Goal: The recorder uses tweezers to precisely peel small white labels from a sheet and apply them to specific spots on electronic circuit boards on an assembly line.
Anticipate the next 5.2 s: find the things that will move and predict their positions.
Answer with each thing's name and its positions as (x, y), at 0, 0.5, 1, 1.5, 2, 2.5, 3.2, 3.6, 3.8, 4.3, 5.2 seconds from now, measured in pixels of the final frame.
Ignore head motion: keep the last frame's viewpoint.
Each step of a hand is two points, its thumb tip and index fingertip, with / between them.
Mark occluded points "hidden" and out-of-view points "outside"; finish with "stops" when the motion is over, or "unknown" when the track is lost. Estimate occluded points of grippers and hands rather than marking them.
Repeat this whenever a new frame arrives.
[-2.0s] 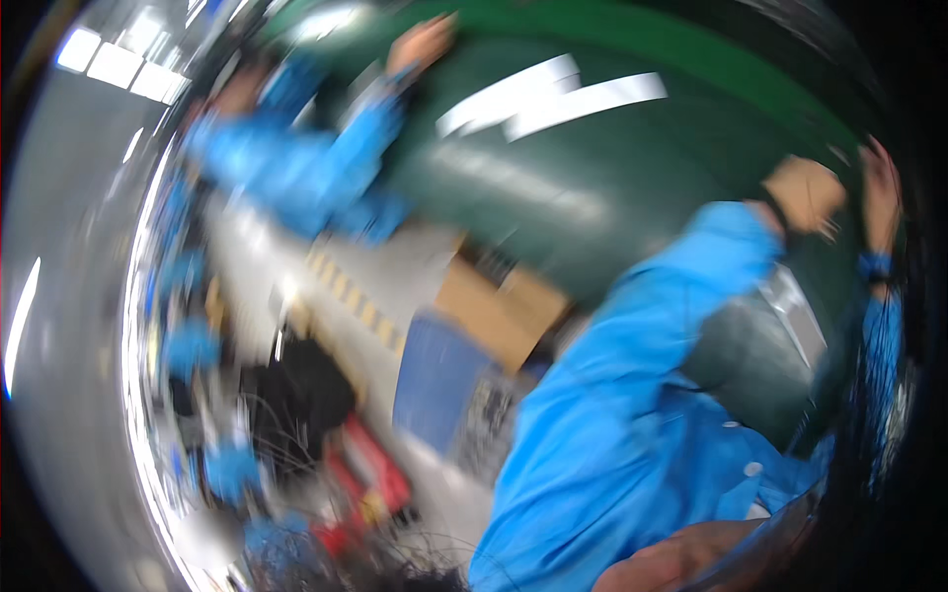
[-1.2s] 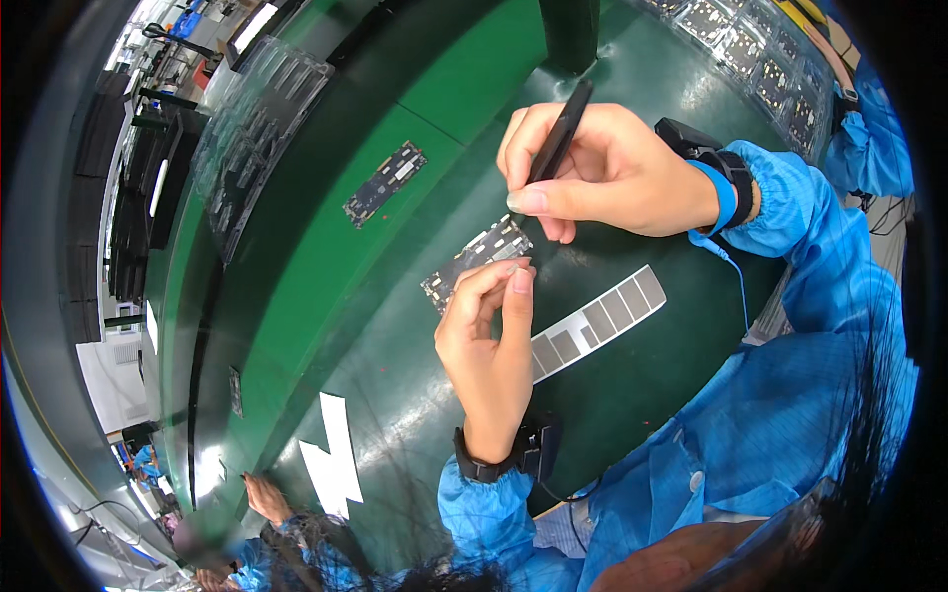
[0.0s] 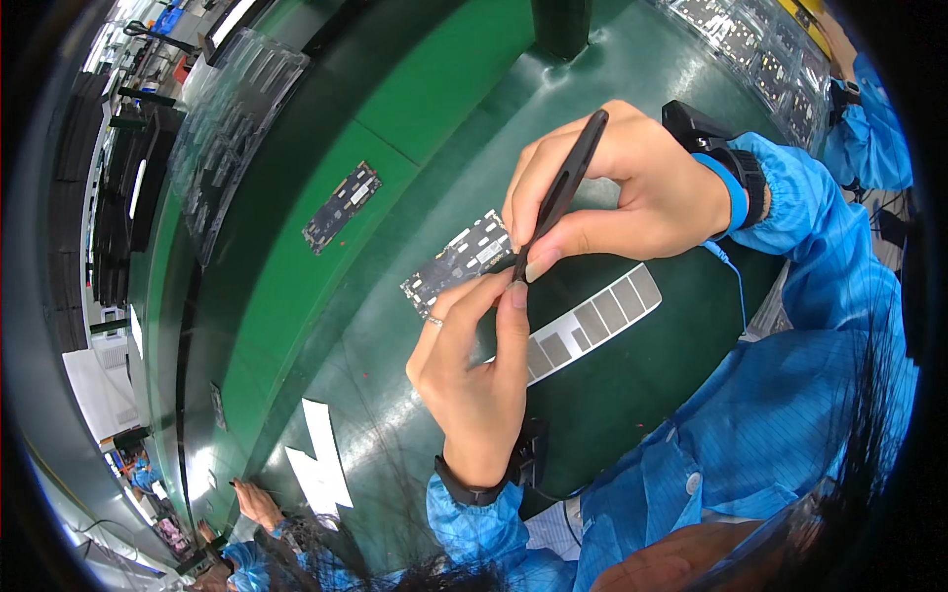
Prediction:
black tweezers: (563, 189) (479, 160) (489, 171) (484, 174) (483, 173) (585, 220) (601, 254) (472, 173) (470, 179) (471, 179) (480, 173)
left hand: (512, 290)/(502, 276) (569, 295)/(517, 248) (573, 308)/(526, 255) (575, 304)/(523, 257) (572, 299)/(518, 253) (627, 383)/(577, 323) (660, 382)/(623, 330) (611, 328)/(568, 275) (566, 295)/(511, 253) stops
right hand: (540, 265)/(529, 236) (477, 197)/(475, 187) (485, 216)/(493, 206) (482, 219)/(492, 208) (481, 220)/(496, 209) (575, 270)/(566, 250) (597, 293)/(595, 275) (461, 209)/(472, 203) (460, 220)/(473, 210) (466, 220)/(479, 207) (468, 214)/(480, 202)

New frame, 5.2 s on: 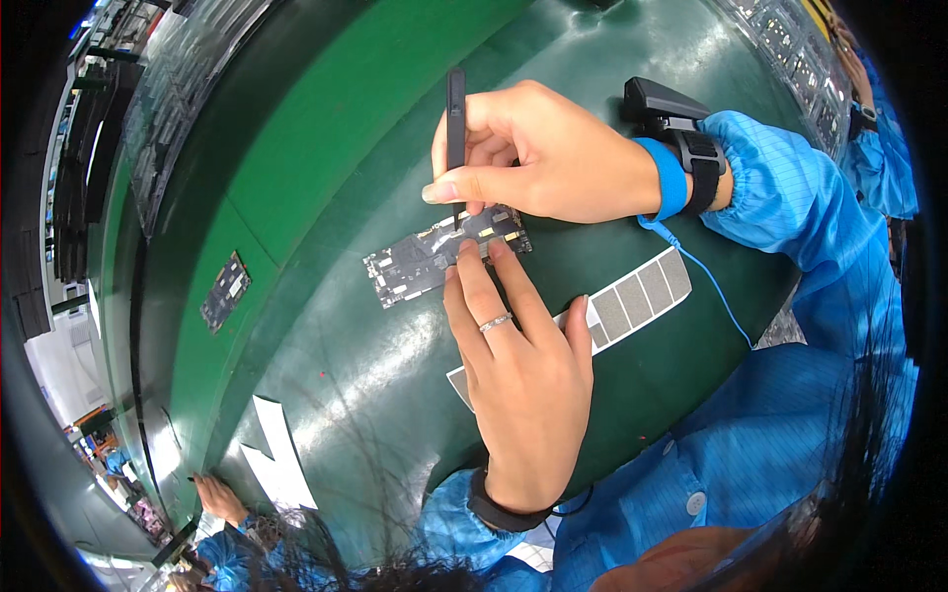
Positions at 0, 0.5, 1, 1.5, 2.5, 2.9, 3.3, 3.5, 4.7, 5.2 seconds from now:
black tweezers: (456, 145) (451, 145) (607, 189) (619, 251) (523, 144) (520, 146) (518, 146) (514, 144) (448, 23) (647, 242)
black circuit board: (446, 255) (446, 255) (446, 255) (446, 255) (446, 255) (446, 255) (446, 255) (446, 255) (331, 130) (393, 90)
black circuit board: hidden hidden (401, 25) (401, 25) (401, 25) (401, 25) (401, 25) (401, 25) (402, 58) (510, 231)
left hand: (563, 306)/(496, 249) (565, 305)/(494, 246) (584, 346)/(513, 285) (647, 394)/(613, 336) (584, 317)/(494, 259) (578, 316)/(497, 255) (580, 305)/(497, 245) (576, 302)/(500, 240) (305, 173)/(293, 174) (644, 403)/(622, 334)
right hand: (436, 201)/(453, 185) (439, 200)/(455, 183) (583, 259)/(575, 232) (610, 300)/(604, 276) (503, 195)/(513, 184) (505, 201)/(514, 183) (505, 200)/(514, 183) (514, 203)/(513, 182) (447, 71)/(425, 22) (637, 279)/(606, 260)

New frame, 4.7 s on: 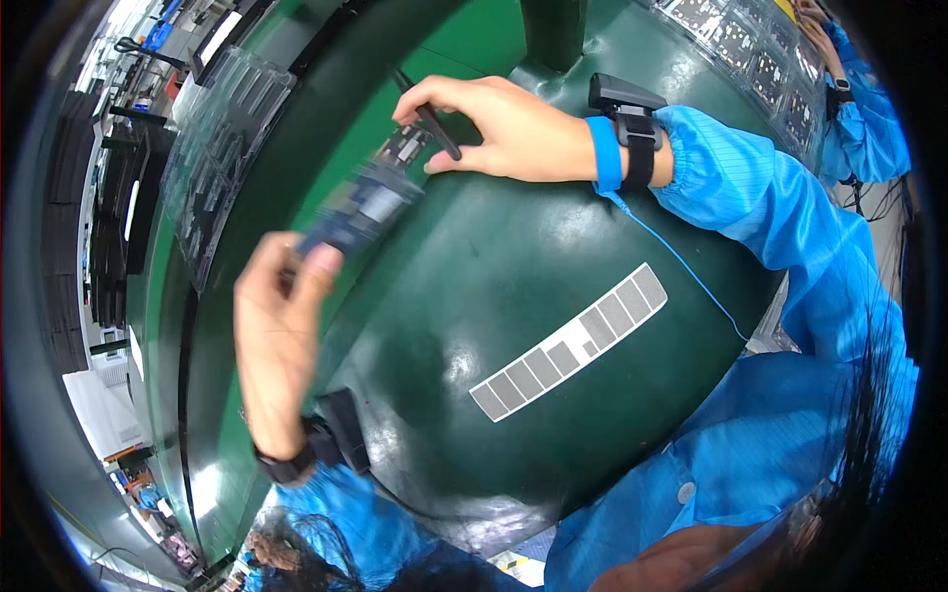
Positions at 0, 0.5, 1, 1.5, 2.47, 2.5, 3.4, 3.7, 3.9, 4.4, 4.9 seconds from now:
black tweezers: (430, 118) (610, 275) (603, 282) (541, 175) (490, 189) (491, 189) (610, 282) (607, 290) (600, 285) (550, 182) (558, 184)
black circuit board: (353, 219) (343, 257) stops
black circuit board: (400, 149) (499, 281) stops
left hand: (337, 249)/(327, 250) (636, 415)/(603, 355) (656, 406)/(619, 351) (644, 371)/(598, 316) (607, 325)/(544, 268) (608, 325)/(544, 268) (661, 422)/(614, 358) (667, 424)/(620, 359) (665, 423)/(618, 359) (658, 371)/(606, 315) (639, 335)/(575, 283)
right hand: (435, 158)/(412, 121) (603, 307)/(578, 296) (606, 319)/(590, 303) (533, 218)/(527, 218) (488, 232)/(491, 227) (489, 232)/(492, 227) (605, 317)/(593, 302) (601, 323)/(591, 309) (598, 321)/(588, 308) (545, 223)/(540, 223) (550, 219)/(547, 221)

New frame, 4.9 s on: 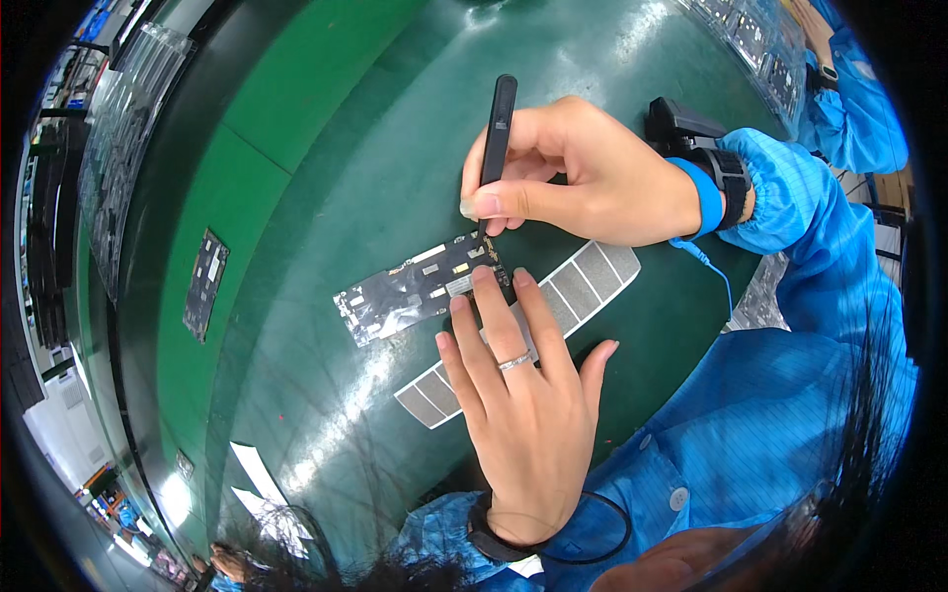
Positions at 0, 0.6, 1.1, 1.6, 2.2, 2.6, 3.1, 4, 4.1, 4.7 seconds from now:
black tweezers: (493, 155) (500, 155) (549, 232) (533, 256) (512, 170) (517, 172) (516, 174) (562, 164) (564, 164) (559, 206)
black circuit board: (421, 289) (421, 289) (421, 289) (421, 289) (421, 289) (421, 289) (421, 289) (417, 290) (419, 288) (322, 269)
left hand: (599, 341)/(517, 284) (604, 338)/(522, 278) (643, 408)/(570, 340) (632, 403)/(564, 343) (623, 400)/(567, 345) (588, 358)/(510, 302) (595, 357)/(517, 297) (424, 324)/(394, 259) (416, 320)/(387, 256) (295, 30)/(270, 2)
right hand: (482, 207)/(478, 207) (488, 210)/(484, 205) (542, 278)/(520, 254) (531, 303)/(519, 287) (492, 233)/(484, 226) (499, 225)/(490, 223) (501, 232)/(494, 221) (554, 198)/(532, 177) (555, 198)/(533, 176) (560, 258)/(537, 229)

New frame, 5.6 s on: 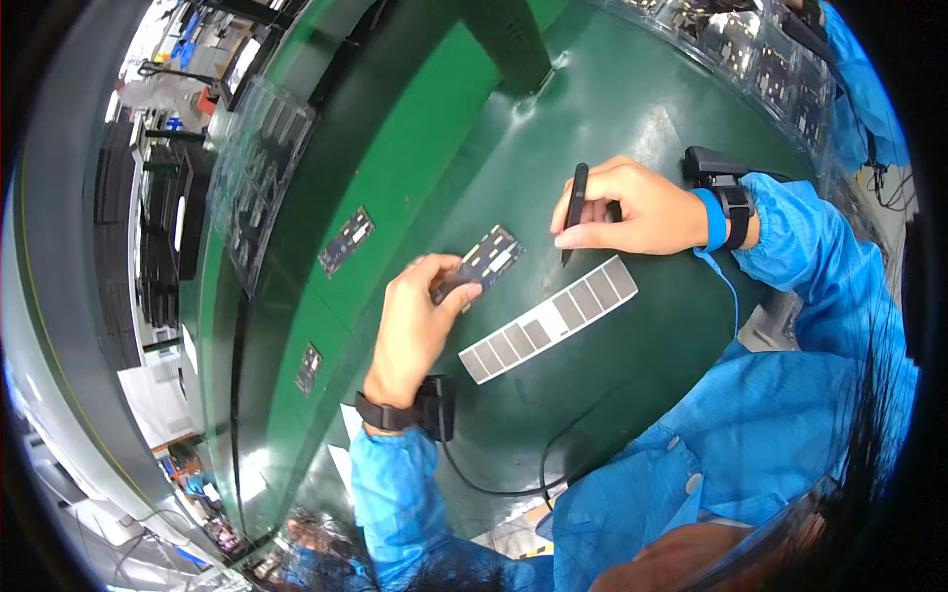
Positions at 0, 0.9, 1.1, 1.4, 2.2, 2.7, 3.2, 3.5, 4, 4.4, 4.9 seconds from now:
black tweezers: (573, 212) (580, 266) (585, 265) (586, 267) (486, 166) (482, 182) (519, 149) (583, 223) (583, 222) (525, 154) (497, 158)
black circuit board: (477, 266) (494, 251) stops
left hand: (476, 294)/(461, 269) (621, 386)/(570, 328) (622, 388)/(571, 329) (620, 389)/(571, 330) (582, 295)/(524, 246) (598, 303)/(530, 250) (606, 294)/(532, 241) (643, 367)/(592, 303) (643, 366)/(592, 301) (631, 334)/(580, 275) (597, 277)/(532, 231)
right hand: (567, 244)/(563, 236) (577, 298)/(577, 284) (583, 302)/(575, 289) (587, 302)/(578, 288) (480, 192)/(483, 191) (479, 215)/(482, 208) (510, 187)/(508, 184) (574, 256)/(574, 245) (578, 256)/(573, 244) (519, 179)/(519, 182) (491, 182)/(500, 185)

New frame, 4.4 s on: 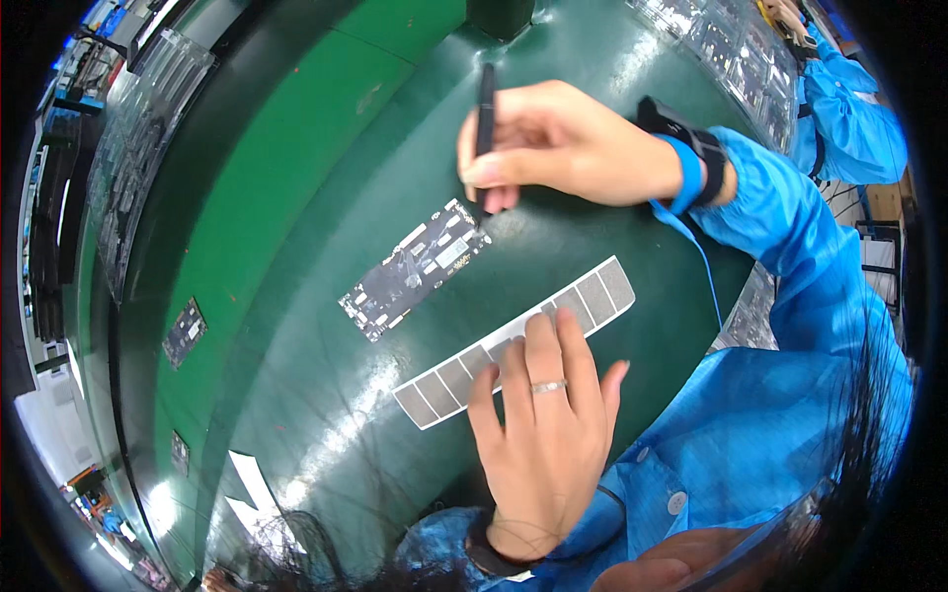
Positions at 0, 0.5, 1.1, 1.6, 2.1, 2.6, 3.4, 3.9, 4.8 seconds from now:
black tweezers: (484, 138) (434, 140) (434, 142) (432, 136) (437, 142) (565, 233) (528, 230) (441, 147) (430, 139)
left hand: (612, 380)/(552, 317) (566, 312)/(479, 252) unknown
right hand: (475, 177)/(466, 180) (426, 181)/(432, 183) (436, 192)/(436, 184) (424, 182)/(441, 185) (442, 194)/(440, 185) (555, 277)/(539, 260) (521, 269)/(513, 265) (428, 176)/(428, 186) (422, 176)/(433, 180)

